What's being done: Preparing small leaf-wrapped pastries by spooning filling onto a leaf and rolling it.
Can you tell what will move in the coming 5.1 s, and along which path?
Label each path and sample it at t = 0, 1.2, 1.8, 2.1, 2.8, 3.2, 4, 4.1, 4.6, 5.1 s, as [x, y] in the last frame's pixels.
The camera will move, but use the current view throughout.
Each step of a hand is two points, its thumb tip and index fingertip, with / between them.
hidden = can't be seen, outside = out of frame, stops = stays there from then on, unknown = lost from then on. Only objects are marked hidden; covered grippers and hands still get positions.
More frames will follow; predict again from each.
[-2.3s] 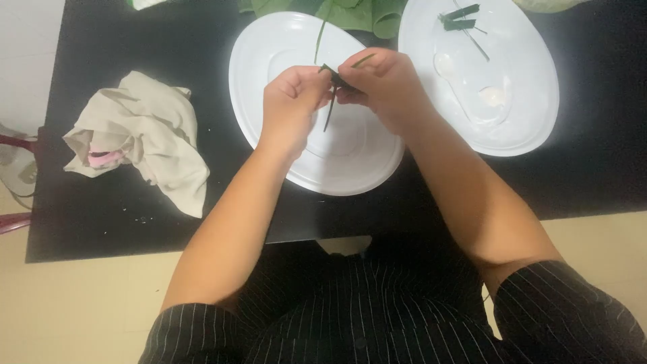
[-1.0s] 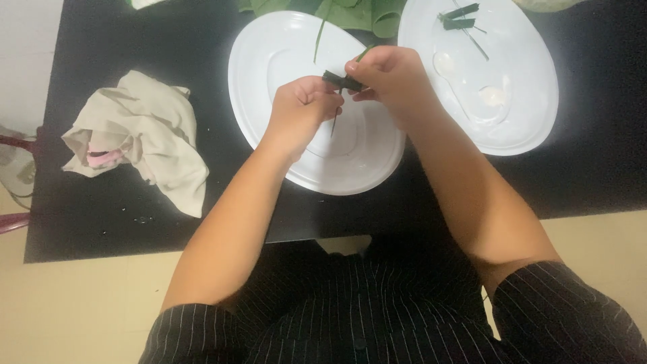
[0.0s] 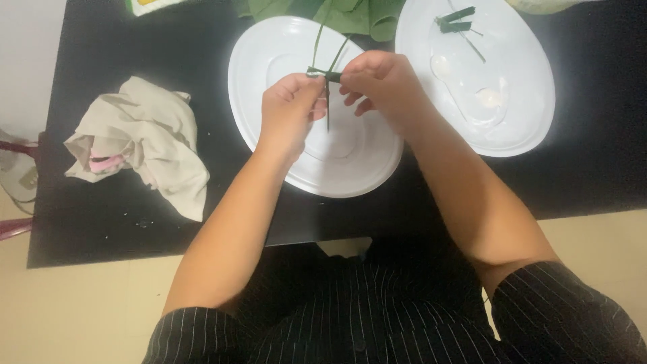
tied green leaf roll: [327, 75] [446, 13] stops
small banana leaf square: hidden hidden hidden hidden [299, 76] [297, 88] [302, 97] [304, 96] [305, 91] [294, 81]
white plastic spoon: [450, 87] [450, 87] [450, 87] [450, 87] [450, 87] [470, 32] outside outside outside outside
left hand: [319, 80]/[320, 93] [321, 86]/[331, 85] [320, 81]/[328, 83] [322, 78]/[328, 85] [269, 58]/[316, 46] [292, 82]/[304, 56] [299, 85]/[313, 74] [299, 88]/[318, 72] [295, 74]/[315, 69] [253, 66]/[289, 59]
right hand: [344, 78]/[343, 85] [466, 3]/[461, 13] [362, 3]/[357, 6] outside [303, 94]/[312, 96] [439, 55]/[453, 62] outside outside outside outside

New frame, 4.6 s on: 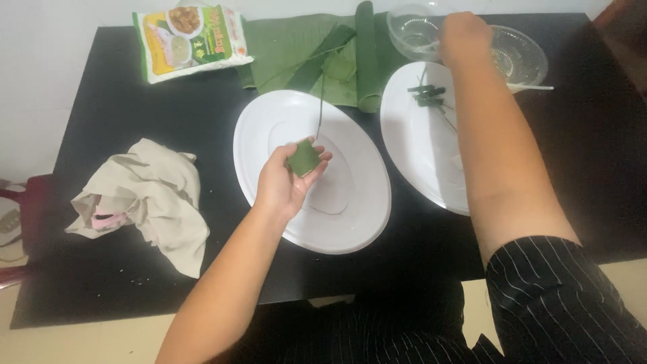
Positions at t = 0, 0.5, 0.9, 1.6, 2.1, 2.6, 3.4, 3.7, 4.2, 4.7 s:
small banana leaf square: [303, 159] [290, 150] [283, 144] [302, 149] [300, 150] [306, 155] [314, 154] [330, 164] stops
white plastic spoon: [443, 47] [355, 82] [316, 152] [340, 140] [335, 153] [331, 152] [488, 122] [514, 153] [496, 165] [487, 164]
left hand: [295, 145]/[312, 140] [257, 136]/[289, 129] [235, 135]/[284, 119] [245, 134]/[303, 125] [245, 135]/[303, 126] [253, 133]/[309, 135] [254, 131]/[318, 127] [289, 134]/[328, 143] [292, 134]/[328, 142] [295, 133]/[330, 143]
right hand: [460, 50]/[455, 52] [377, 85]/[367, 77] [328, 151]/[330, 155] [354, 141]/[359, 150] [348, 152]/[353, 156] [347, 155]/[338, 151] [500, 125]/[480, 114] [524, 163]/[515, 158] [503, 173]/[499, 163] [496, 171]/[495, 166]

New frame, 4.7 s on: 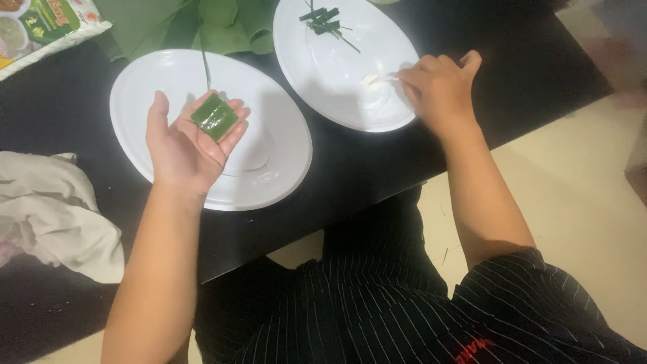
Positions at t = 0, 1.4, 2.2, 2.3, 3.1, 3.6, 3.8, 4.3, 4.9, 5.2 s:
small banana leaf square: [214, 117] [219, 125] [231, 148] stops
white plastic spoon: [394, 77] [387, 75] [381, 81] [381, 85] [378, 100] [377, 104] [359, 84] [198, 134] [195, 136] [199, 124]
small white dough piece: hidden hidden hidden hidden [366, 107] [365, 110] [343, 88] [277, 107] [185, 133] [183, 137]
left hand: [160, 92]/[214, 95] [185, 95]/[224, 106] [201, 101]/[206, 93] [192, 98]/[197, 91] [194, 101]/[202, 94] [194, 100]/[205, 96] [151, 100]/[211, 91] [105, 116]/[192, 75] [119, 107]/[181, 78] [192, 122]/[173, 75]
right hand: [404, 81]/[401, 77] [402, 76]/[386, 95] [388, 80]/[384, 90] [387, 78]/[379, 87] [382, 93]/[392, 111] [383, 93]/[407, 111] [363, 80]/[369, 98] [219, 129]/[216, 124] [212, 128]/[214, 132] [221, 115]/[233, 132]

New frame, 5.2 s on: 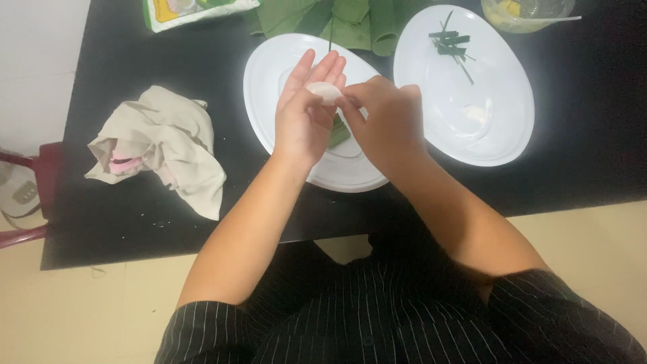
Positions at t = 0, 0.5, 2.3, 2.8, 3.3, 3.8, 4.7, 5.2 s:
white plastic spoon: [342, 98] [438, 68] [454, 104] stops
left hand: [322, 98]/[314, 55] [257, 73]/[303, 53] [288, 75]/[340, 71] [289, 81]/[331, 64] [280, 79]/[330, 62] [285, 78]/[329, 61] [286, 78]/[326, 55] [280, 83]/[330, 68]
right hand: [346, 98]/[350, 116] [443, 73]/[440, 70] [314, 106]/[303, 57] [312, 102]/[306, 82] [314, 133]/[300, 70] [308, 134]/[298, 74] [315, 153]/[288, 94] [315, 129]/[298, 75]

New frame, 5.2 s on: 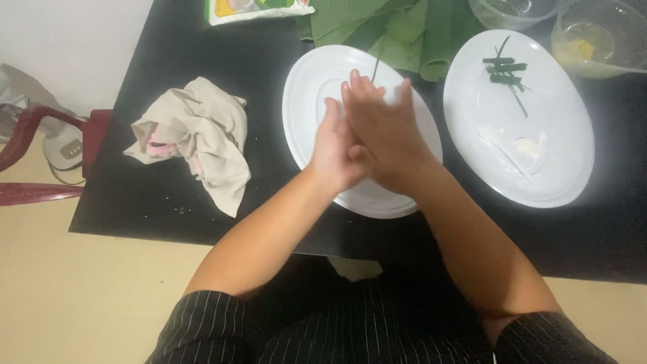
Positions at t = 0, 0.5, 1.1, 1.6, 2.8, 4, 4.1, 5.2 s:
left hand: [324, 94]/[377, 87] [317, 92]/[381, 86] [284, 87]/[357, 73] [270, 85]/[354, 64] [272, 82]/[354, 62] [305, 76]/[356, 69] [305, 70]/[335, 64] [347, 88]/[365, 103]
right hand: [350, 148]/[343, 91] [344, 144]/[345, 89] [342, 167]/[334, 102] [345, 165]/[333, 103] [343, 168]/[322, 114] [359, 125]/[362, 123] [365, 128]/[367, 127] [381, 136]/[379, 139]

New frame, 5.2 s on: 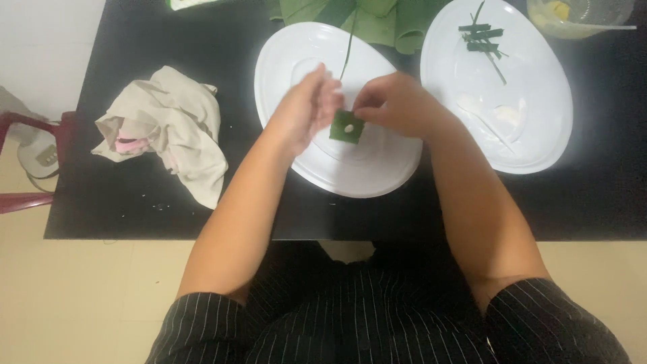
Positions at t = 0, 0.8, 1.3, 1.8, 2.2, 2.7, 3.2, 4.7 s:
small banana leaf square: [347, 126] [345, 92] [329, 80] [326, 80] [327, 79] [330, 82] [333, 92] [320, 70]
white plastic spoon: [482, 121] [486, 118] [447, 51] [355, 85] [353, 88] [355, 93] [357, 100] [361, 81]
small white dough piece: [349, 128] [346, 94] [329, 81] hidden hidden hidden hidden [321, 74]
left hand: [318, 66]/[340, 81] [331, 87]/[345, 81] [311, 81]/[323, 70] [304, 76]/[318, 63] [307, 76]/[320, 62] [303, 66]/[331, 64] [323, 70]/[337, 78] [321, 77]/[326, 62]
right hand: [358, 114]/[356, 118] [479, 125]/[513, 113] [456, 68]/[452, 67] [373, 94]/[348, 86] [366, 99]/[344, 91] [367, 102]/[344, 96] [365, 106]/[351, 103] [371, 87]/[352, 80]

